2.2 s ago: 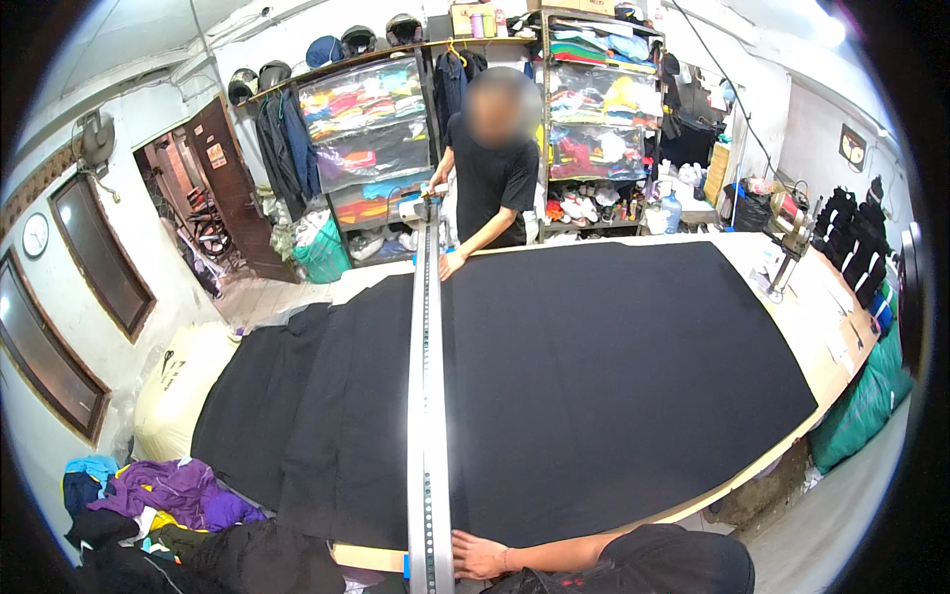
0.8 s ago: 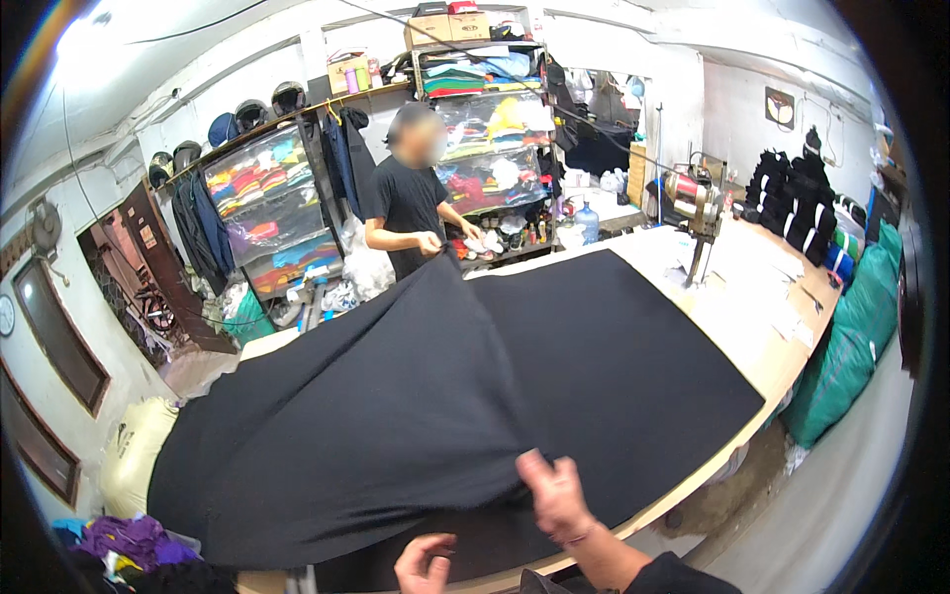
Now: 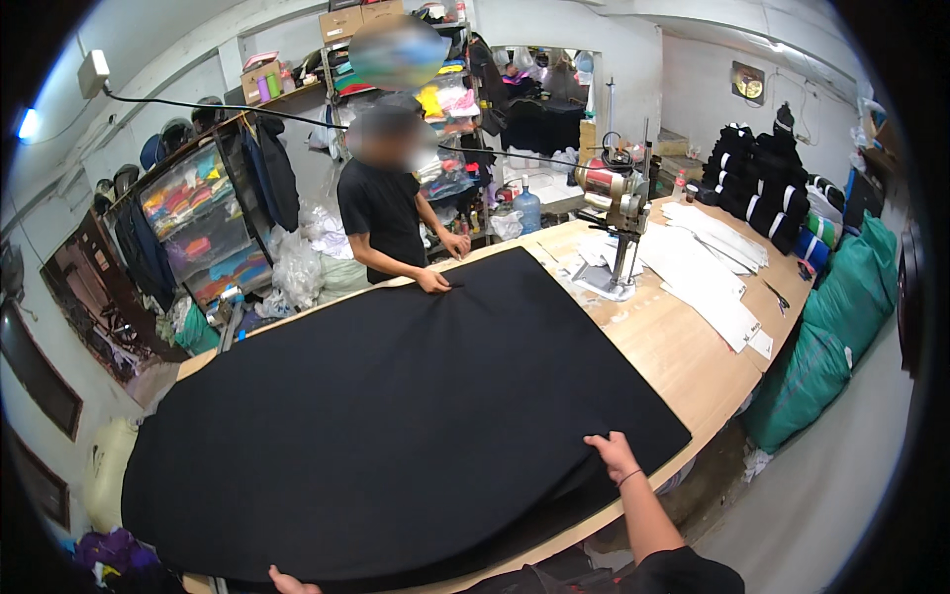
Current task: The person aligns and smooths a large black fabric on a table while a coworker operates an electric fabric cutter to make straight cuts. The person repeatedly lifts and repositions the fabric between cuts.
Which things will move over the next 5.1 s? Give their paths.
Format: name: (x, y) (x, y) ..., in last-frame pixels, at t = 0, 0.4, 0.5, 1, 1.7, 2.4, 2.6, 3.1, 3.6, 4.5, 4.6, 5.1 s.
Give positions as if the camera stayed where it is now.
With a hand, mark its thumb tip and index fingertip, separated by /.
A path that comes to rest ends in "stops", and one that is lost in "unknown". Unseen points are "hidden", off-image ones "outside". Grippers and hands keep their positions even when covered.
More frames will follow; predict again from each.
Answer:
large black fabric: (386, 431) (446, 418) (448, 413) (441, 408) (457, 399) (461, 406) (472, 405) (417, 430) (466, 423) (483, 420) stops
left hand: (264, 562)/(275, 551) (259, 567)/(266, 560) (261, 571)/(267, 565) (415, 496)/(421, 504) (336, 556)/(346, 564) (344, 576)/(354, 585) (336, 583)/(348, 588) (225, 410)/(176, 392) (368, 566)/(380, 589) (339, 590)/outside stops
right hand: (587, 436)/(588, 437) (604, 434)/(598, 431) (611, 432)/(607, 429) (641, 412)/(641, 404) (657, 400)/(657, 393) (665, 422)/(666, 424) (677, 412)/(677, 415) (673, 433)/(673, 430) (675, 435)/(678, 434) (681, 436)/(683, 438) (680, 437)/(682, 439) (682, 437)/(672, 423)

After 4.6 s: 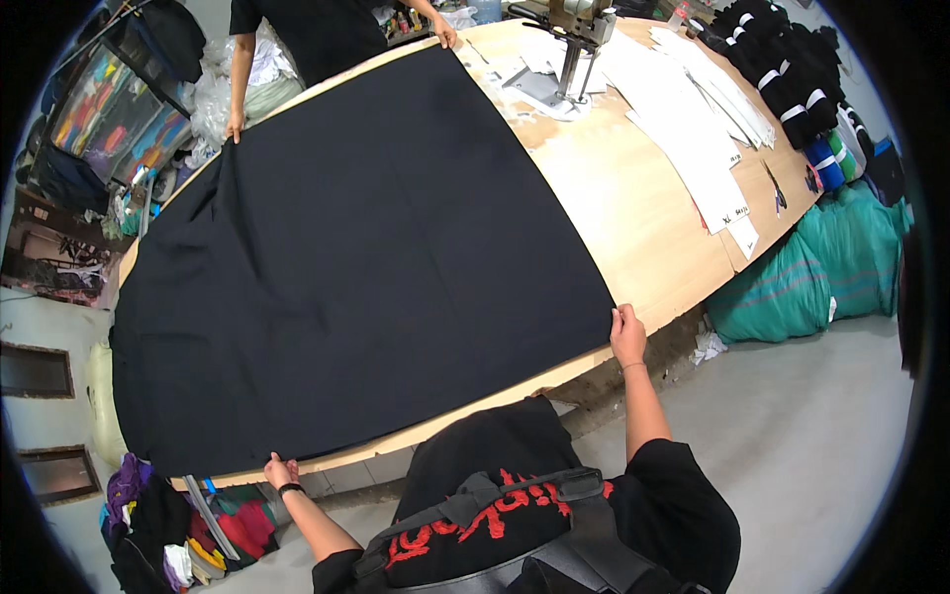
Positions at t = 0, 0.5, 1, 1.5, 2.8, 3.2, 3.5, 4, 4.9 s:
large black fabric: (364, 264) (366, 271) (369, 259) (344, 266) (344, 266) (344, 266) (344, 266) (189, 354) (195, 337)
left hand: (267, 450)/(276, 456) (268, 448)/(274, 454) (286, 445)/(280, 453) (424, 399)/(393, 378) (313, 500)/(319, 488) (254, 521)/(256, 512) (220, 506)/(214, 492) (71, 468)/(71, 462) (182, 449)/(185, 445)
right hand: (616, 309)/(619, 311) (617, 310)/(607, 290) (621, 322)/(608, 299) (620, 306)/(618, 286) (358, 404)/(358, 399) (267, 438)/(264, 434) (269, 441)/(270, 434) (289, 428)/(286, 425) (316, 409)/(330, 412)

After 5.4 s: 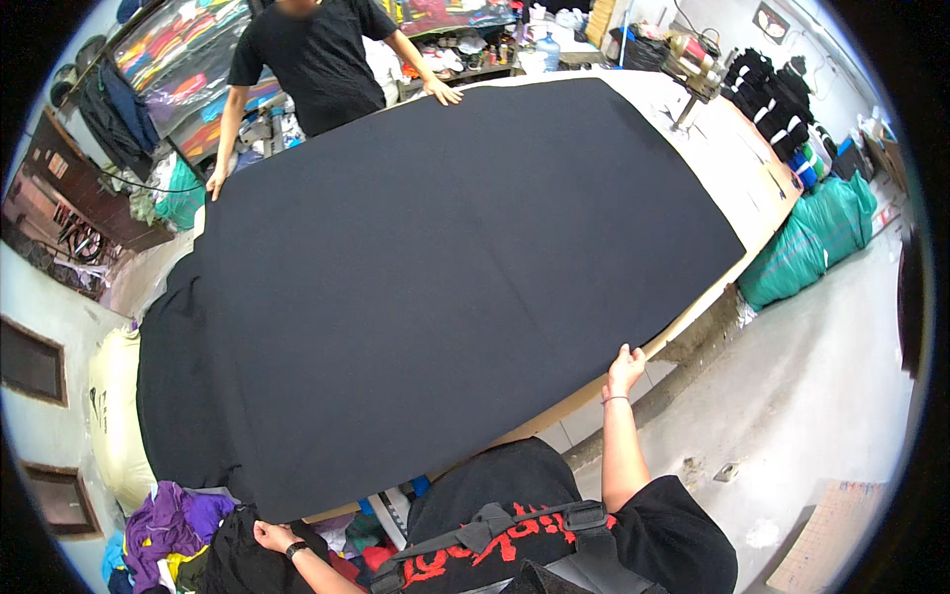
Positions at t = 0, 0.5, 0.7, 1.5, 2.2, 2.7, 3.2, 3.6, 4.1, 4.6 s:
large black fabric: (423, 282) (424, 287) (404, 291) (390, 299) (398, 302) (411, 300) (481, 283) (511, 259) (412, 279) (412, 279)
left hand: (253, 520)/(256, 519) (271, 505)/(270, 503) (281, 508)/(279, 506) (101, 442)/(95, 443) (341, 421)/(323, 411) (209, 445)/(196, 461) (426, 440)/(403, 412) (409, 444)/(382, 425) (404, 450)/(372, 449) (439, 456)/(404, 462)
right hand: (624, 343)/(631, 345) (613, 359)/(620, 360) (615, 357)/(622, 357) (621, 355)/(630, 355) (621, 357)/(643, 349) (613, 358)/(619, 345) (620, 348)/(632, 348) (645, 336)/(651, 335) (651, 310)/(661, 303) (631, 306)/(643, 288)

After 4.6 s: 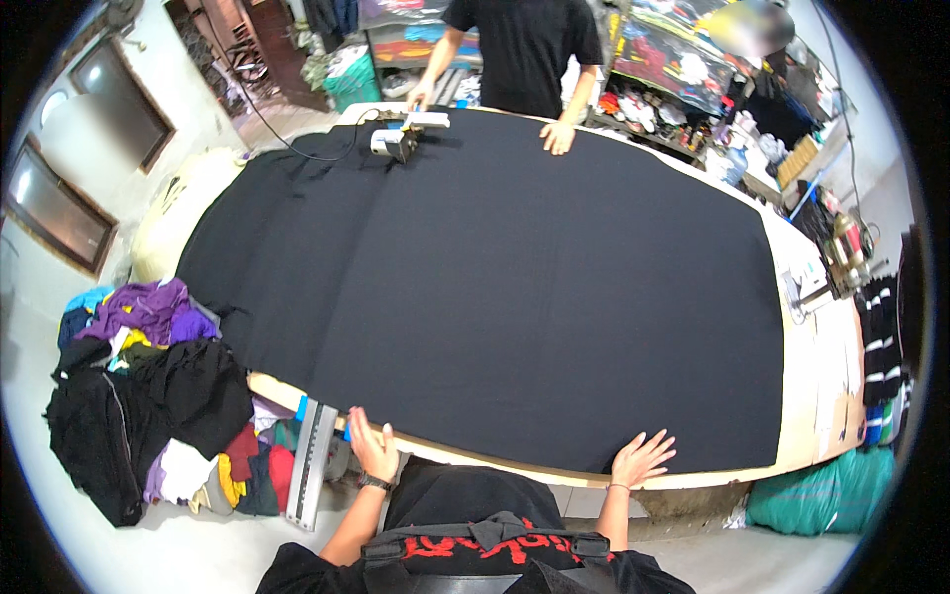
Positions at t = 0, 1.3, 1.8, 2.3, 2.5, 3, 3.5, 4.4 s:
large black fabric: (497, 290) (497, 290) (497, 290) (497, 290) (497, 290) (497, 290) (284, 238) (567, 289)
long metal cutter guide rail: (310, 463) (310, 463) (310, 463) (310, 463) (368, 241) (358, 264) (322, 444) (322, 444)
electric fabric cutter with blue handle: (395, 141) (301, 353) (373, 135) (389, 60) (389, 60) (389, 60) (389, 60) hidden
left hand: (387, 424)/(358, 406) (329, 334)/(344, 334) (366, 186)/(350, 131) (281, 361)/(277, 361) (313, 438)/(320, 449) (304, 431)/(307, 444) (302, 340)/(300, 336) (205, 171)/(257, 143)
right hand: (641, 434)/(662, 427) (428, 433)/(430, 402) (418, 410)/(427, 393) (369, 396)/(371, 367) (370, 398)/(372, 369) (349, 452)/(343, 438) (458, 426)/(463, 419) (704, 394)/(691, 385)

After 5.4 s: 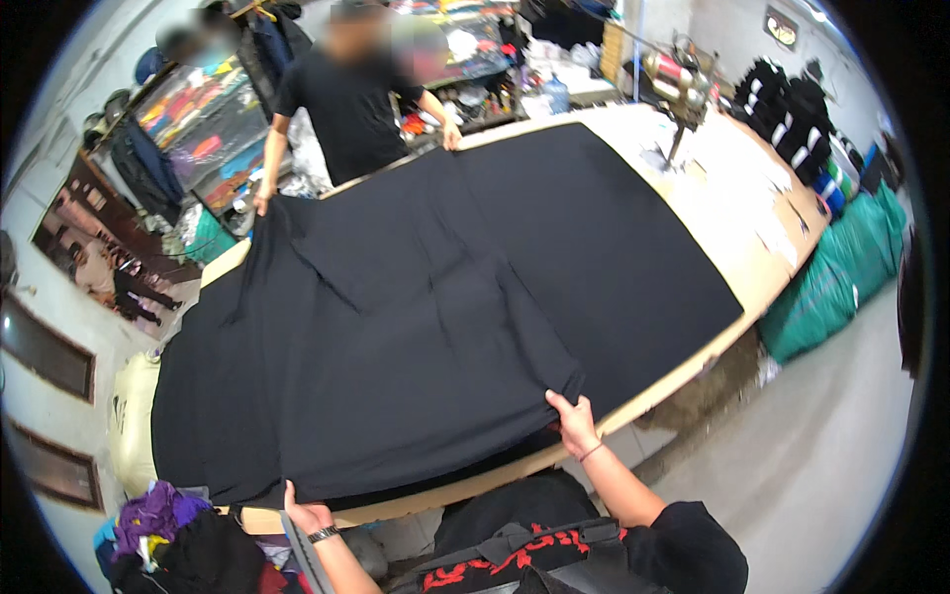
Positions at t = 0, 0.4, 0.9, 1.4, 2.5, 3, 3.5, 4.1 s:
large black fabric: (386, 334) (395, 342) (412, 345) (416, 343) (426, 337) (421, 339) (420, 318) (404, 323)
left hand: (285, 481)/(293, 467) (256, 463)/(272, 456) (264, 502)/(273, 501) (276, 503)/(286, 518) (282, 505)/(291, 512) (302, 512)/(294, 515) (300, 513)/(289, 519) (436, 492)/(409, 470)
right hand: (548, 393)/(550, 387) (578, 393)/(595, 391) (594, 407)/(611, 397) (602, 408)/(607, 406) (600, 411)/(610, 413) (601, 414)/(610, 415) (602, 420)/(612, 419) (513, 307)/(526, 285)

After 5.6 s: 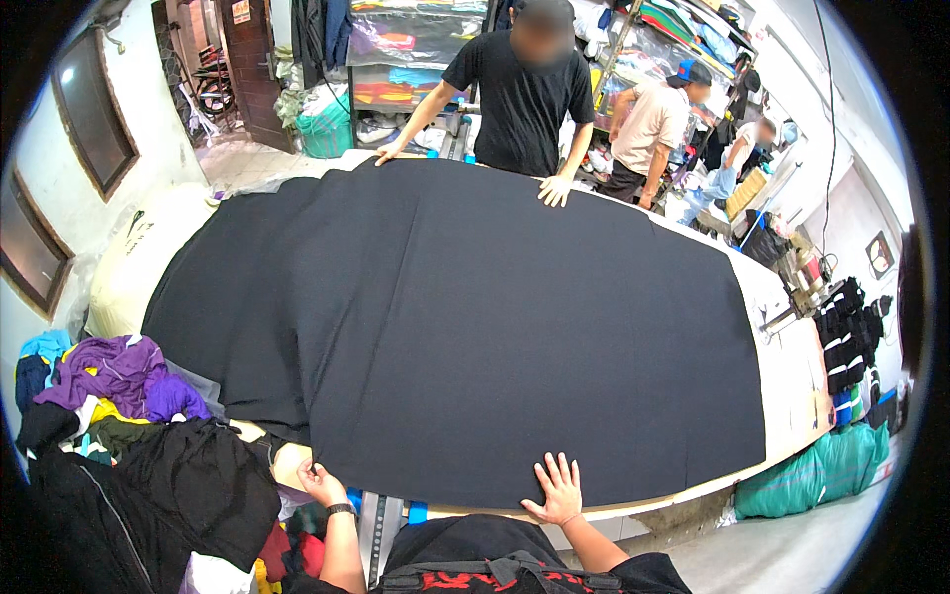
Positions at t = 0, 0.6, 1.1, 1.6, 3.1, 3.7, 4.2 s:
left hand: (317, 465)/(307, 458) (319, 482)/(310, 473) (363, 442)/(353, 425) (465, 434)/(466, 419) (451, 476)/(422, 451) (465, 499)/(436, 477) (476, 410)/(448, 391)
right hand: (521, 502)/(535, 466) (517, 510)/(533, 475) (514, 502)/(530, 468) (514, 496)/(528, 462) (644, 482)/(668, 471) (528, 464)/(538, 430) (483, 496)/(480, 457)

